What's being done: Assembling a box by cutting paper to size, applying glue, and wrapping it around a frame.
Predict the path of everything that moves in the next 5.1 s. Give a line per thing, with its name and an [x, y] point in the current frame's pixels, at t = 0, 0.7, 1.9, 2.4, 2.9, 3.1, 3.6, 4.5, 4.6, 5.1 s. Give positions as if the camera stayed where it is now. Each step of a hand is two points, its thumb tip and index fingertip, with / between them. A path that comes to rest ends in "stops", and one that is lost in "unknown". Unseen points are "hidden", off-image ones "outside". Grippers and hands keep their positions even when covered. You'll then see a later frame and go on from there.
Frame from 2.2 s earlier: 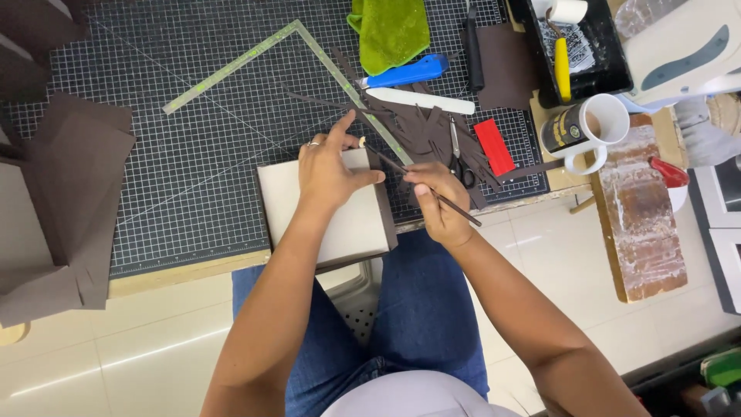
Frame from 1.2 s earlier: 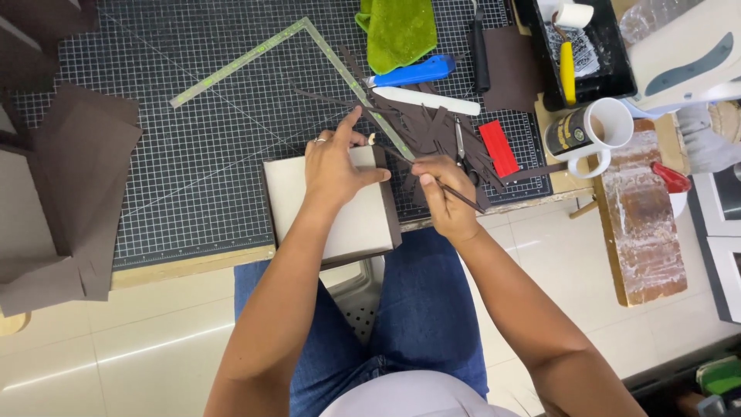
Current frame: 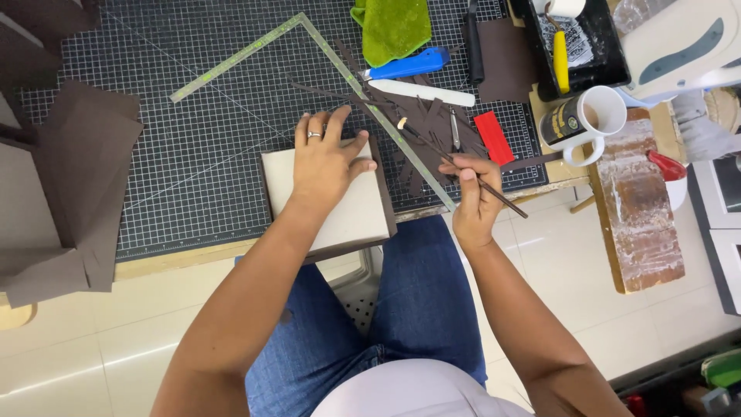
thin glue brush: [463, 169] [469, 189] [294, 185] [291, 187] [293, 185] [291, 185] [315, 192] [416, 201] [473, 177] [645, 60]
left hand: [374, 162]/[364, 137] [346, 157]/[329, 115] [273, 174]/[233, 124] [273, 174]/[233, 123] [274, 174]/[233, 124] [273, 173]/[233, 122] [275, 178]/[244, 115] [272, 179]/[266, 158] [271, 181]/[266, 159] [269, 174]/[263, 161]
right hand: [470, 168]/[457, 163] [479, 182]/[464, 173] [307, 178]/[295, 173] [301, 180]/[288, 176] [302, 177]/[290, 174] [302, 177]/[290, 173] [330, 185]/[315, 177] [422, 193]/[407, 179] [472, 171]/[460, 156] [650, 48]/[647, 52]

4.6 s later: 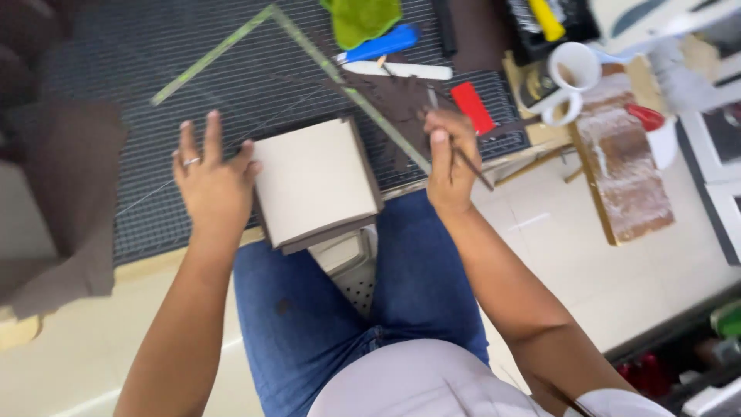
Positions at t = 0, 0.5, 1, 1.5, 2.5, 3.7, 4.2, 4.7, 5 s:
cardboard box with brown paper wrap: [315, 183] [315, 183] [315, 183] [315, 183] [322, 180] [280, 136] [306, 156] [306, 164] [305, 165]
thin glue brush: [438, 125] [605, 7] [527, 43] stops
red plastic squeegee: [472, 108] [472, 108] [472, 108] [472, 108] [472, 108] [476, 104] [474, 97] [363, 163] [354, 121]
green cloth: [362, 20] [362, 20] [362, 20] outside [360, 30] stops
left hand: [257, 169]/[249, 148] [254, 162]/[246, 150] [305, 84]/[293, 55] [336, 27]/outside [272, 136]/[226, 106] [322, 180]/[330, 144] [362, 153]/[358, 122] [332, 157]/[327, 123] [331, 159]/[324, 138]
right hand: [443, 128]/[431, 116] outside/[610, 2] [546, 50]/[543, 25] [472, 140]/[469, 128] [382, 192]/[386, 168] [473, 124]/[487, 105] [477, 110]/[484, 102] [376, 175]/[368, 161] [372, 133]/[364, 121]

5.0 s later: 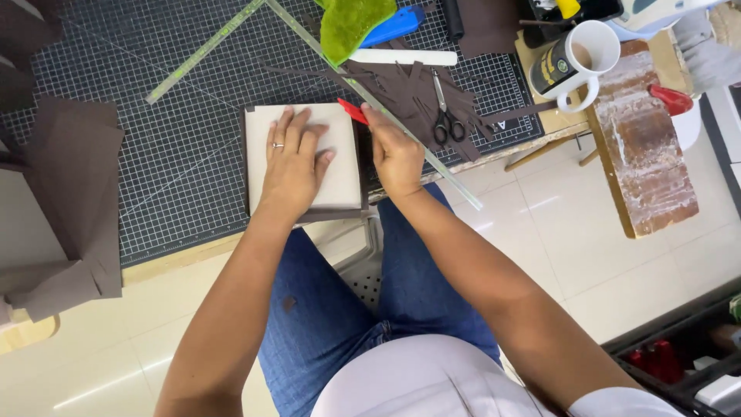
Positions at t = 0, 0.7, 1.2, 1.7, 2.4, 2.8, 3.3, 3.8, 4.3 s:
red plastic squeegee: [354, 112] [357, 82] [356, 106] [399, 168] [387, 145] stops
yellow-handled glue roller: [567, 7] [567, 7] [567, 7] [567, 7] outside outside outside outside outside
left hand: [331, 154]/[323, 132] [330, 153]/[326, 134] [338, 152]/[328, 132] [334, 150]/[323, 132] [372, 170]/[347, 119] [377, 165]/[349, 115] [377, 166]/[341, 116] [372, 167]/[345, 119] [366, 150]/[337, 104]
right hand: [373, 126]/[364, 113] [373, 106]/[365, 85] [360, 122]/[359, 105] [401, 186]/[399, 174] outside [558, 1]/outside outside outside outside

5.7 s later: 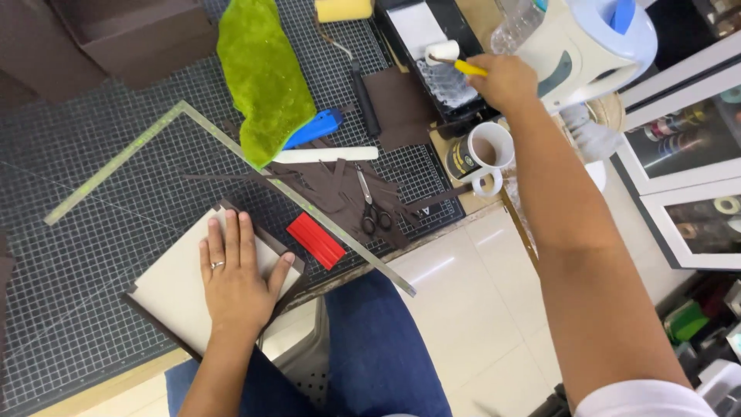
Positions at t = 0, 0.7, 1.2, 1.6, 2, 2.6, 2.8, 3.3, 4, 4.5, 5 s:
cardboard box with brown paper wrap: [214, 281] [215, 283] [233, 276] [230, 282] stops
yellow-handled glue roller: [461, 65] [401, 129] [307, 278] [245, 237] [236, 231] [276, 256] [239, 232] [276, 256] [334, 284] [333, 284] [329, 268]
left hand: [291, 258]/[242, 216] [267, 231]/[228, 199] [219, 186]/[213, 166] [145, 179]/[196, 168] [129, 183]/[178, 167] [120, 184]/[165, 170] [115, 187]/[168, 167] [130, 188]/[179, 166] [130, 190]/[183, 163] stops
right hand: [470, 79]/[469, 60] [424, 162]/[421, 125] [346, 292]/[329, 274] [288, 250]/[271, 227] [276, 243]/[260, 218] [317, 271]/[298, 244] [282, 246]/[262, 223] [318, 272]/[295, 247] [372, 306]/[350, 278] [372, 303]/[346, 281] [363, 288]/[345, 262]

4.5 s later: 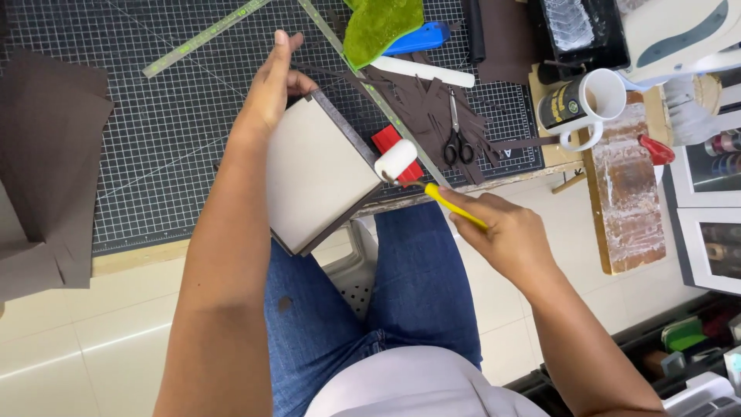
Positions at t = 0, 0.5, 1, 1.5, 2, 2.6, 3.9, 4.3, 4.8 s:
cardboard box with brown paper wrap: [310, 174] [311, 173] [310, 171] [311, 172] [306, 182] [305, 188] [302, 188] [299, 187] [310, 190]
red plastic squeegee: [395, 152] [395, 152] [395, 152] [395, 152] [395, 152] [395, 152] [311, 109] [364, 176] [391, 185]
yellow-handled glue roller: [431, 189] [431, 171] [436, 180] [595, 68] [603, 40] [602, 49] stops
left hand: [278, 36]/[302, 35] [277, 37]/[303, 35] [276, 34]/[302, 33] [295, 35]/[314, 30] [378, 148]/[378, 120] [377, 13]/[391, 17] [328, 192]/[323, 164] [334, 195]/[323, 164] [308, 189]/[270, 121]
right hand: [459, 218]/[443, 189] [455, 202]/[446, 171] [460, 208]/[448, 179] [596, 106]/[612, 75] [606, 50]/[619, 31] [421, 154]/[423, 142] [338, 112]/[315, 103] [378, 177]/[366, 168] [387, 194]/[392, 189]

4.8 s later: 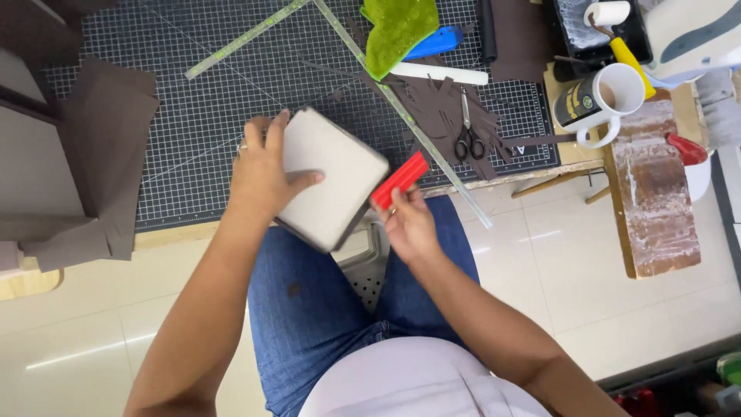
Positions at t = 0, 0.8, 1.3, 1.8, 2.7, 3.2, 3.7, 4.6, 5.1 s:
red plastic squeegee: [399, 180] [336, 126] [339, 143] [325, 147] [295, 118] [288, 134] [317, 122] [335, 149] [403, 105]
left hand: [317, 179]/[285, 115] [331, 169]/[326, 129] [334, 167]/[312, 105] [332, 167]/[286, 118] [328, 165]/[233, 108] [321, 166]/[231, 106] [327, 167]/[231, 107] [311, 151]/[242, 106] [312, 142]/[264, 97]
right hand: [394, 188]/[400, 184] [366, 134]/[346, 117] [358, 156]/[345, 138] [355, 154]/[335, 141] [322, 151]/[305, 113] [310, 146]/[292, 131] [342, 134]/[328, 117] [361, 155]/[347, 151] [406, 114]/[404, 100]

